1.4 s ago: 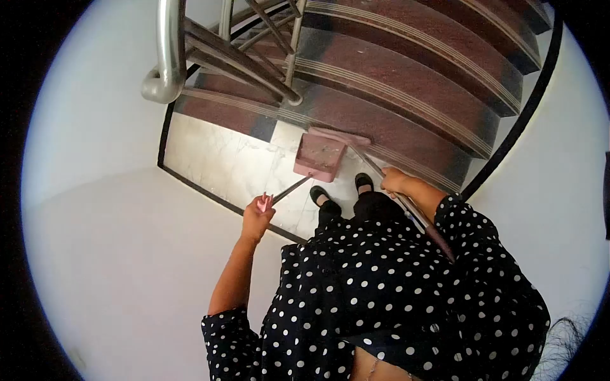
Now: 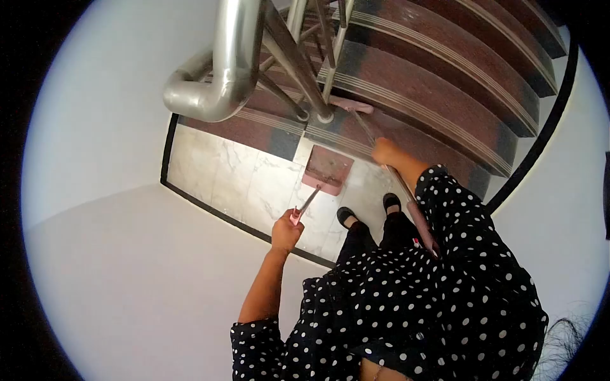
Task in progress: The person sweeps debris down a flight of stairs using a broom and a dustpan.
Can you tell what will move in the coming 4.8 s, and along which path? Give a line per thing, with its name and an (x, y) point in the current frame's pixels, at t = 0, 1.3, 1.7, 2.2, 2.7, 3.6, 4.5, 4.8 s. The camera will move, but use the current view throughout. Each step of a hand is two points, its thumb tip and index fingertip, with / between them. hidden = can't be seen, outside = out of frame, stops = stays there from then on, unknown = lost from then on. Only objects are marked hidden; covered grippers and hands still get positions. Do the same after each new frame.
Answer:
pink broom with metal handle: (369, 131) (380, 147) (387, 166) (378, 172) (367, 173) (375, 201) (445, 257) (441, 284)
pink long-handled dustpan: (326, 173) (313, 174) (307, 174) (309, 175) (309, 179) (321, 186) (387, 212) (396, 224)
left hand: (299, 224)/(297, 214) (298, 222)/(295, 211) (289, 220)/(287, 209) (284, 220)/(282, 209) (289, 222)/(287, 212) (290, 225)/(289, 214) (331, 236)/(333, 227) (337, 235)/(339, 224)
right hand: (378, 153)/(380, 153) (396, 171)/(397, 165) (395, 186)/(398, 181) (393, 200)/(393, 190) (376, 194)/(378, 190) (381, 225)/(382, 215) (436, 282)/(438, 276) (421, 304)/(422, 304)

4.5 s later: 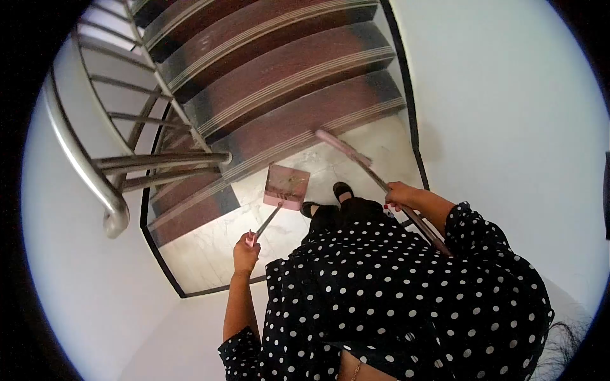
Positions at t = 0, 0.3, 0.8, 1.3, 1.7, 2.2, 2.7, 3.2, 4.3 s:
pink broom with metal handle: (374, 176) (411, 197) (418, 186) (406, 171) (417, 155) (409, 156) (399, 167) (345, 184) (394, 189)
pink long-handled dustpan: (285, 190) (302, 191) (304, 201) (292, 208) (292, 206) (289, 201) (289, 200) (289, 202) (281, 232)
left hand: (257, 244)/(255, 237) (258, 241)/(255, 231) (258, 251)/(253, 247) (260, 268)/(255, 268) (265, 274)/(260, 268) (271, 273)/(265, 266) (272, 272)/(267, 264) (271, 276)/(266, 266) (259, 309)/(254, 304)
right hand: (384, 204)/(385, 197) (409, 229)/(412, 228) (415, 202)/(417, 206) (410, 189)/(411, 191) (410, 178)/(412, 177) (406, 177)/(408, 175) (406, 194)/(407, 187) (358, 205)/(356, 201) (396, 210)/(398, 206)

